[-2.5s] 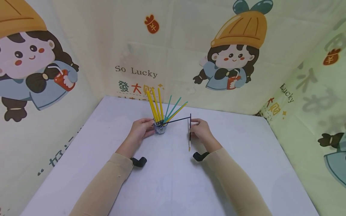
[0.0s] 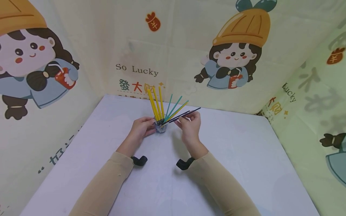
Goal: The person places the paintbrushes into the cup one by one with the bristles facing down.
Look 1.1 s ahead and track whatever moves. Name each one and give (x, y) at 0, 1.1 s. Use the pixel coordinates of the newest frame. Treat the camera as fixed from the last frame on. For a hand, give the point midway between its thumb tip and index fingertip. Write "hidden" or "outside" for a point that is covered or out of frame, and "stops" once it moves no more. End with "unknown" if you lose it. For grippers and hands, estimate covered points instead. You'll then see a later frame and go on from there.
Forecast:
thin dark-handled paintbrush: (182, 116) (174, 119)
right hand: (183, 115) (173, 121)

